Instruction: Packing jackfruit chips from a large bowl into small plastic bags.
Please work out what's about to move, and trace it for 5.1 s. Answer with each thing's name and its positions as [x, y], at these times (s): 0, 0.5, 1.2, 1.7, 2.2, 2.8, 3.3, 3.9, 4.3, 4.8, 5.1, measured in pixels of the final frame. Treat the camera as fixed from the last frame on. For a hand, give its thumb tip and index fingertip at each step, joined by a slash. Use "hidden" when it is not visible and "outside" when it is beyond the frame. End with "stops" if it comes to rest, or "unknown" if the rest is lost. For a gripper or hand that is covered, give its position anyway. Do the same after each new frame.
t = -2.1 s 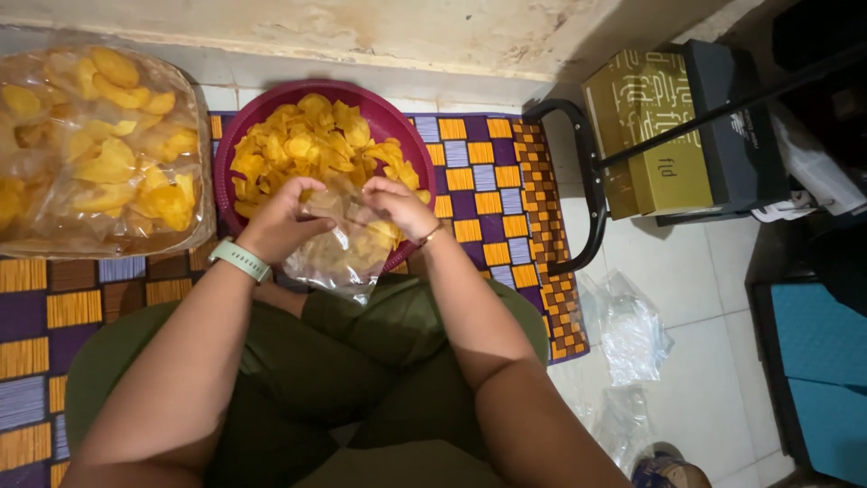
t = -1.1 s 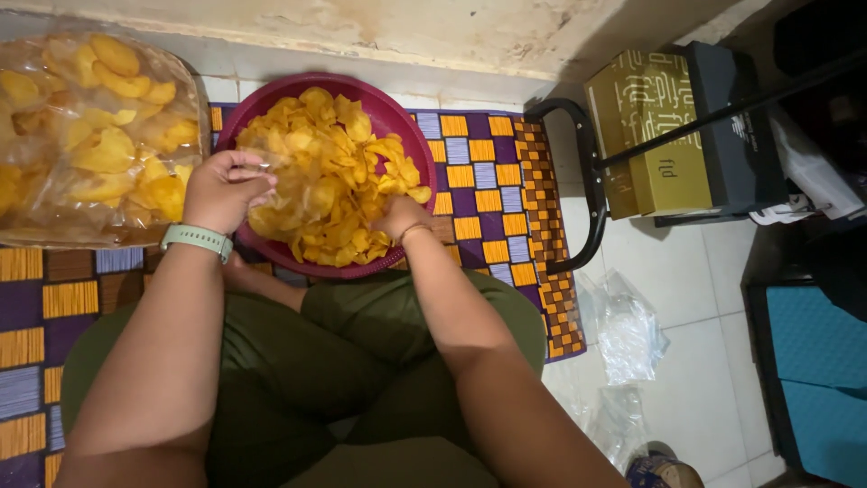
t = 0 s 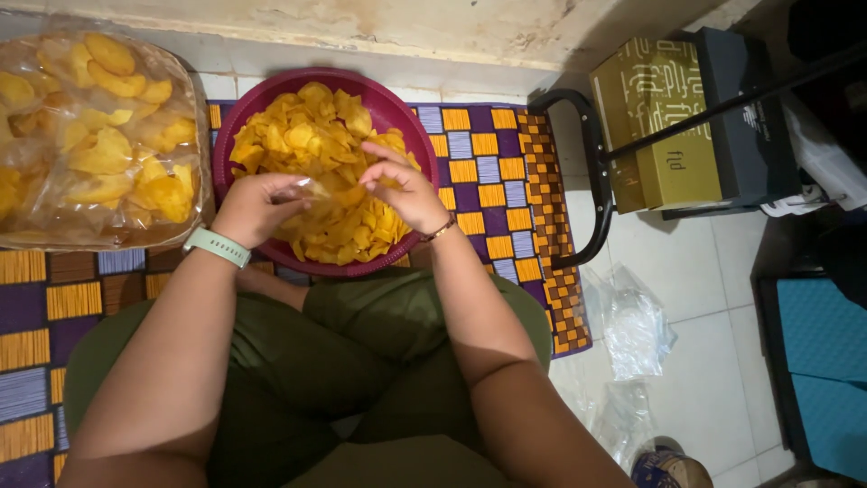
small clear plastic bag: [325, 206] [330, 216] [322, 217] [304, 194] [314, 199] [328, 211] [327, 216] [293, 182] [291, 177] [312, 182] [323, 212]
oval yellow jackfruit chip: hidden hidden hidden hidden [353, 200] [345, 193] [329, 204] [273, 185] [269, 182] [292, 206] [306, 220]
small yellow jackfruit chip: hidden hidden hidden hidden hidden hidden hidden hidden hidden [355, 168] [341, 206]
left hand: [306, 208]/[310, 183] [317, 216]/[322, 190] [309, 201]/[317, 186] [283, 184]/[286, 164] [291, 189]/[296, 169] [313, 211]/[322, 195] [316, 212]/[324, 192] [262, 175]/[264, 151] [260, 168]/[259, 148] [289, 181]/[289, 161] [314, 204]/[320, 185]
right hand: [365, 187]/[358, 181] [353, 196]/[348, 186] [351, 209]/[333, 212] [362, 225]/[340, 208] [377, 196]/[368, 184] [367, 176]/[358, 174] [336, 191]/[338, 185] [380, 184]/[379, 182] [364, 230]/[375, 225] [368, 166]/[366, 160] [348, 198]/[347, 195]

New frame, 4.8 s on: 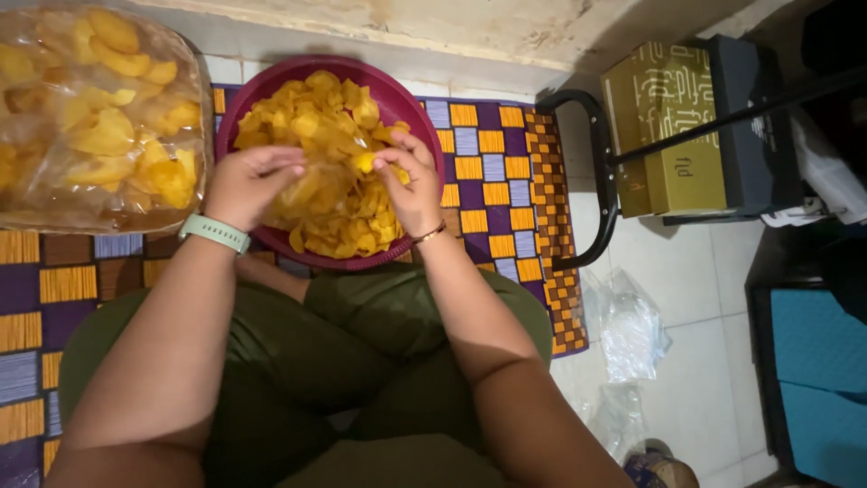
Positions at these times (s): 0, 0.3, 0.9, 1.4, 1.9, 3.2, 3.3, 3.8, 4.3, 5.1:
small clear plastic bag: [320, 174] [330, 204] [329, 219] [314, 186] [299, 157] [304, 158] [320, 173] [347, 218] [347, 203] [347, 219]
oval yellow jackfruit chip: [299, 197] [312, 212] [315, 227] hidden hidden hidden hidden hidden hidden hidden
small yellow jackfruit chip: [364, 161] [348, 199] hidden hidden hidden hidden hidden hidden hidden hidden
small yellow jackfruit chip: hidden hidden hidden hidden hidden [389, 156] [383, 160] [373, 168] hidden hidden
left hand: [297, 172]/[298, 151] [321, 196]/[328, 177] [327, 206]/[335, 186] [303, 178]/[306, 155] [288, 165]/[287, 145] [281, 168]/[281, 156] [301, 176]/[301, 163] [328, 212]/[343, 191] [321, 203]/[332, 174] [306, 181]/[320, 171]
right hand: [377, 159]/[376, 153] [356, 191]/[355, 188] [340, 218]/[336, 214] [351, 194]/[339, 183] [381, 195]/[379, 192] [401, 153]/[393, 154] [394, 155]/[386, 155] [387, 170]/[380, 169] [396, 155]/[407, 126] [391, 187]/[376, 173]

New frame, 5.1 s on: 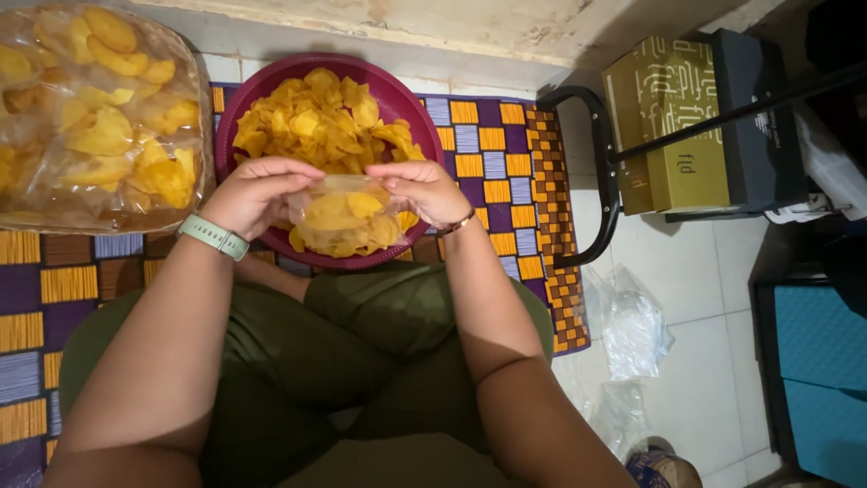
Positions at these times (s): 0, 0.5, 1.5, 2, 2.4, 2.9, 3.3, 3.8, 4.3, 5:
small clear plastic bag: [344, 214] [341, 214] [342, 193] [144, 136] [35, 112] [78, 114] stops
left hand: [303, 175]/[317, 166] [292, 175]/[304, 178] [324, 202]/[348, 168] [149, 126]/[133, 125] [70, 161]/[33, 146] [178, 213]/[127, 180] [188, 206]/[139, 177] [287, 168]/[279, 170] [304, 176]/[298, 172] [300, 171]/[289, 166]
right hand: [389, 182]/[375, 168] [399, 181]/[383, 181] [373, 165]/[365, 158] [383, 164]/[373, 156] [377, 172]/[374, 158] [384, 168]/[380, 162] [482, 177]/[481, 160] [584, 333]/[603, 345] [589, 336]/[609, 333] [614, 337]/[612, 339]

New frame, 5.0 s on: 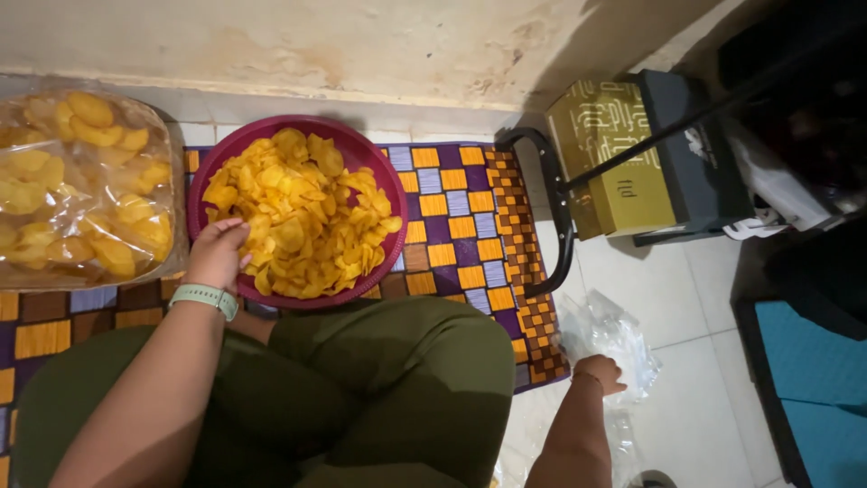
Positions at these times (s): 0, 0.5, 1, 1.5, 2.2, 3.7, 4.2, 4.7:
small clear plastic bag: [606, 346] [583, 346] [450, 244] [416, 311] [378, 354] [302, 255] [267, 237] [274, 243]
left hand: [248, 224]/[240, 220] [257, 222]/[253, 215] [276, 225]/[267, 214] [359, 321]/[368, 281] [363, 332]/[378, 311] [287, 250]/[281, 243] [257, 227]/[251, 197] [261, 231]/[265, 200]
right hand: [593, 365]/[591, 368] [584, 365]/[595, 381] [471, 248]/[480, 258] [452, 268]/[458, 268] [525, 340]/[537, 352] [531, 335]/[531, 333] [425, 240]/[433, 224] [343, 200]/[342, 199]

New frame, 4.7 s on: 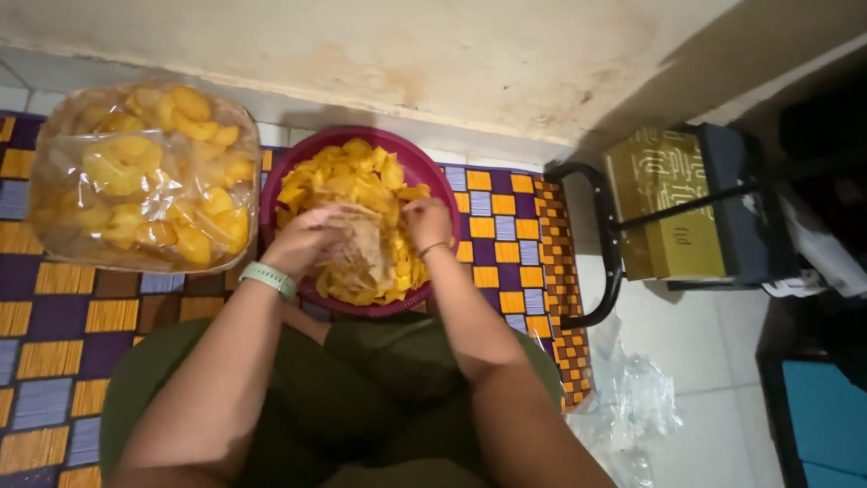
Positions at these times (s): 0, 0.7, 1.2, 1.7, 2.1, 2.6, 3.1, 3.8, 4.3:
small clear plastic bag: [355, 248] [345, 255] [348, 258] [362, 260] [366, 262] [361, 259] [350, 240] [329, 203] [314, 187]
large yellow jackfruit chip: hidden [407, 170] [370, 214] [369, 237] [368, 252] [361, 255] [352, 245] [314, 211] [303, 205]
left hand: [347, 236]/[351, 206] [346, 241]/[349, 225] [348, 238]/[347, 235] [348, 248]/[344, 241] [353, 254]/[351, 239] [358, 249]/[360, 236] [342, 224]/[321, 196] [310, 201]/[305, 183] [298, 191]/[289, 181]
right hand: [406, 212]/[406, 211] [421, 182]/[425, 194] [394, 212]/[394, 207] [394, 222]/[389, 219] [385, 238]/[386, 239] [371, 243]/[377, 235] [381, 241]/[377, 238] [401, 195]/[396, 186] [373, 233]/[371, 233]

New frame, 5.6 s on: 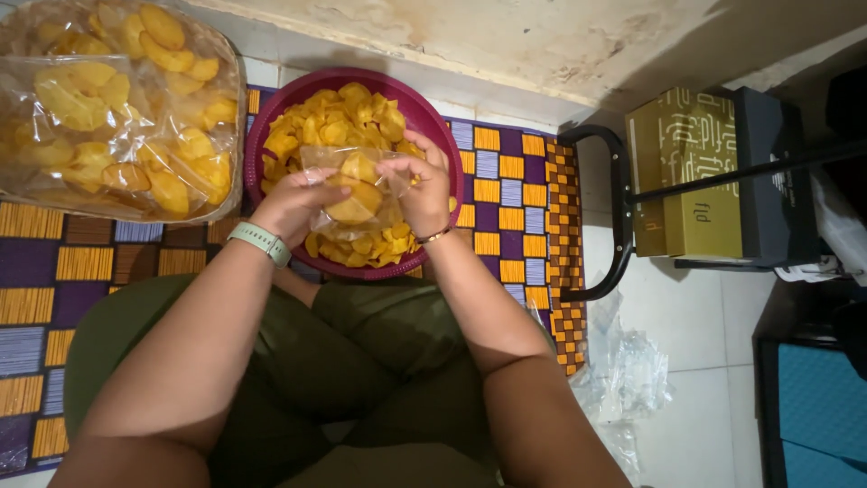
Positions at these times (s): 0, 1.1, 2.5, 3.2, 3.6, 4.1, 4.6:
small clear plastic bag: [352, 190] [318, 145] [339, 155] [337, 159] [349, 172] [340, 172] [348, 164]
large yellow jackfruit chip: [352, 201] [316, 162] [329, 176] [326, 176] [331, 184] [331, 184] [334, 173]
yellow jackfruit chip: [358, 168] [307, 124] [326, 140] [330, 139] hidden hidden hidden
long yellow jackfruit chip: hidden hidden [381, 157] [365, 180] hidden hidden hidden
left hand: [347, 189]/[339, 172] [297, 151]/[286, 137] [314, 164]/[310, 142] [316, 164]/[308, 144] [333, 176]/[326, 153] [334, 176]/[326, 145] [326, 164]/[315, 135]
right hand: [375, 169]/[382, 163] [350, 217]/[366, 200] [395, 161]/[395, 168] [373, 186]/[376, 181] [372, 199]/[373, 194] [369, 188]/[372, 182] [399, 187]/[408, 157]

